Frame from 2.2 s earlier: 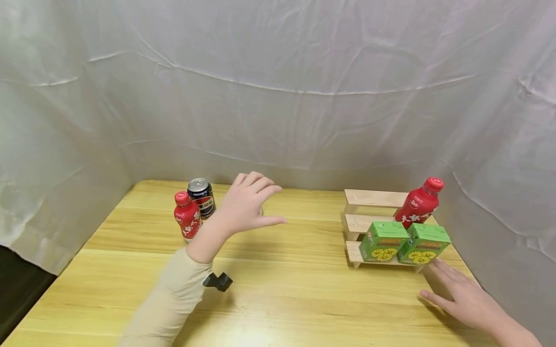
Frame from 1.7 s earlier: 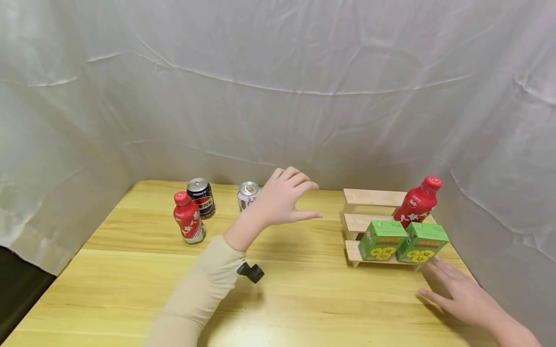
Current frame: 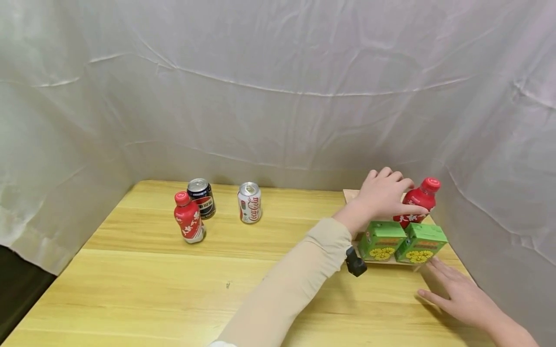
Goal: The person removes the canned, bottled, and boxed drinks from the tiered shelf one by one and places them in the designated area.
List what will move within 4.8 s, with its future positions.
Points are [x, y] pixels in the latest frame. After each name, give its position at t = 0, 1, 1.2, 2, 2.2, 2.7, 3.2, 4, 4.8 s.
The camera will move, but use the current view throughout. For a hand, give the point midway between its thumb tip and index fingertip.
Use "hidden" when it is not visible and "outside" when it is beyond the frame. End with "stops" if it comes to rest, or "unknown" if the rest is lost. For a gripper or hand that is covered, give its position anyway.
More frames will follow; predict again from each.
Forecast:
red drink bottle: [417, 203] [418, 203] [416, 203] [409, 200] [405, 197] [394, 186] [373, 185] [336, 196] [293, 207]

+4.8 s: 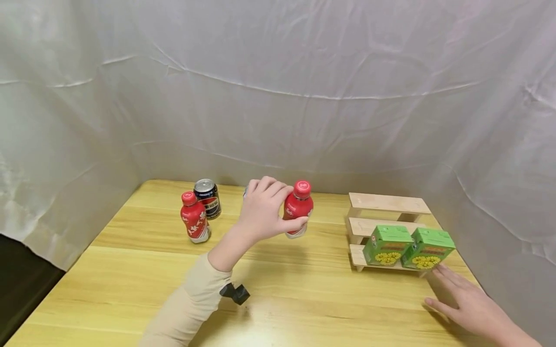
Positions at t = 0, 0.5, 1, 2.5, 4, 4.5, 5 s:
red drink bottle: [298, 209] [273, 217] [259, 223] [250, 223] stops
left hand: [302, 205] [276, 213] [262, 219] [252, 217] [266, 208] [302, 212] [336, 215]

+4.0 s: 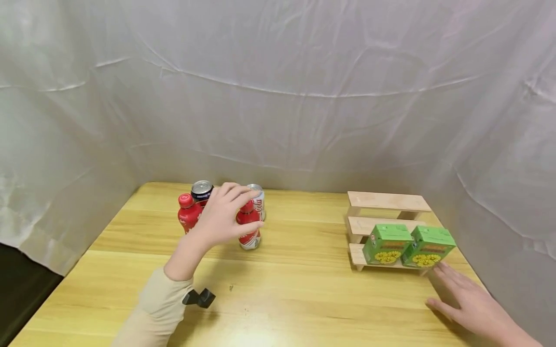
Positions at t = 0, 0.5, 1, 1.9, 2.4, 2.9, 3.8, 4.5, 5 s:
green drink carton: [387, 245] [387, 245] [387, 245] [387, 245] [387, 245] [388, 245] [394, 246] [380, 242] [358, 240]
left hand: [263, 209] [299, 212] [334, 215] [369, 217] [384, 233] [388, 235] [395, 234] [384, 234] [361, 236]

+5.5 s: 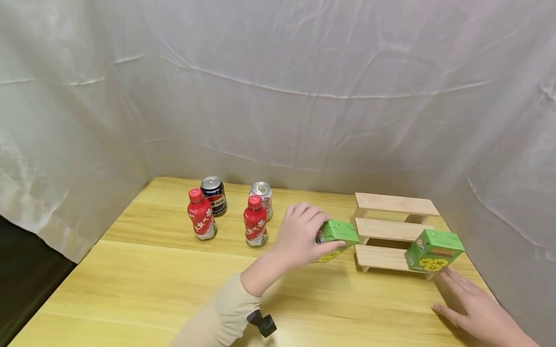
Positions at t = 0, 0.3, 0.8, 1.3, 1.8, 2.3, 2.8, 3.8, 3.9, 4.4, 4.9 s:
green drink carton: [335, 240] [320, 240] [290, 243] [253, 241] [225, 243] [210, 244] [203, 244] [191, 243] stops
left hand: [339, 233] [323, 233] [292, 236] [255, 235] [227, 233] [211, 237] [202, 236] [185, 236] [184, 235] [181, 233] [183, 229]

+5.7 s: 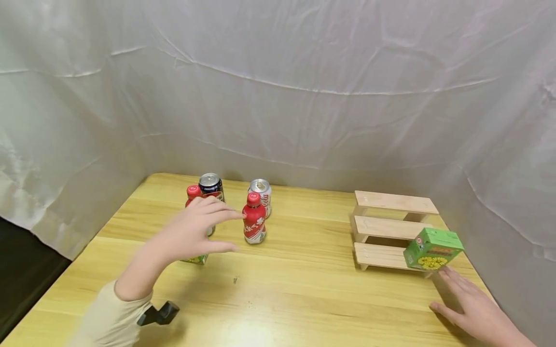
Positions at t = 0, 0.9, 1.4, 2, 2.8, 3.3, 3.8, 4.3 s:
left hand: [243, 234] [314, 238] [349, 243] [385, 239] [419, 238] [429, 237] [438, 241] [440, 242]

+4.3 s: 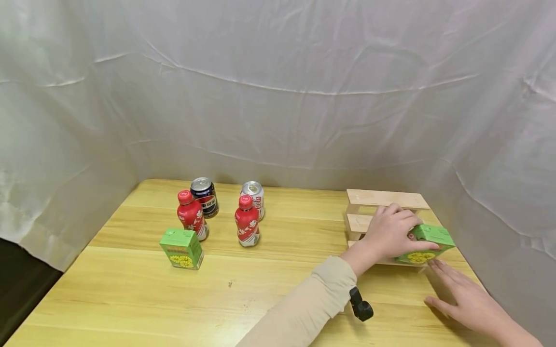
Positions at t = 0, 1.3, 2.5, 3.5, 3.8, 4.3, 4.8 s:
green drink carton: [427, 245] [389, 241] [333, 240] [279, 252] [269, 256] [255, 256] [252, 255]
left hand: [431, 237] [392, 233] [334, 239] [280, 249] [270, 252] [256, 250] [252, 247]

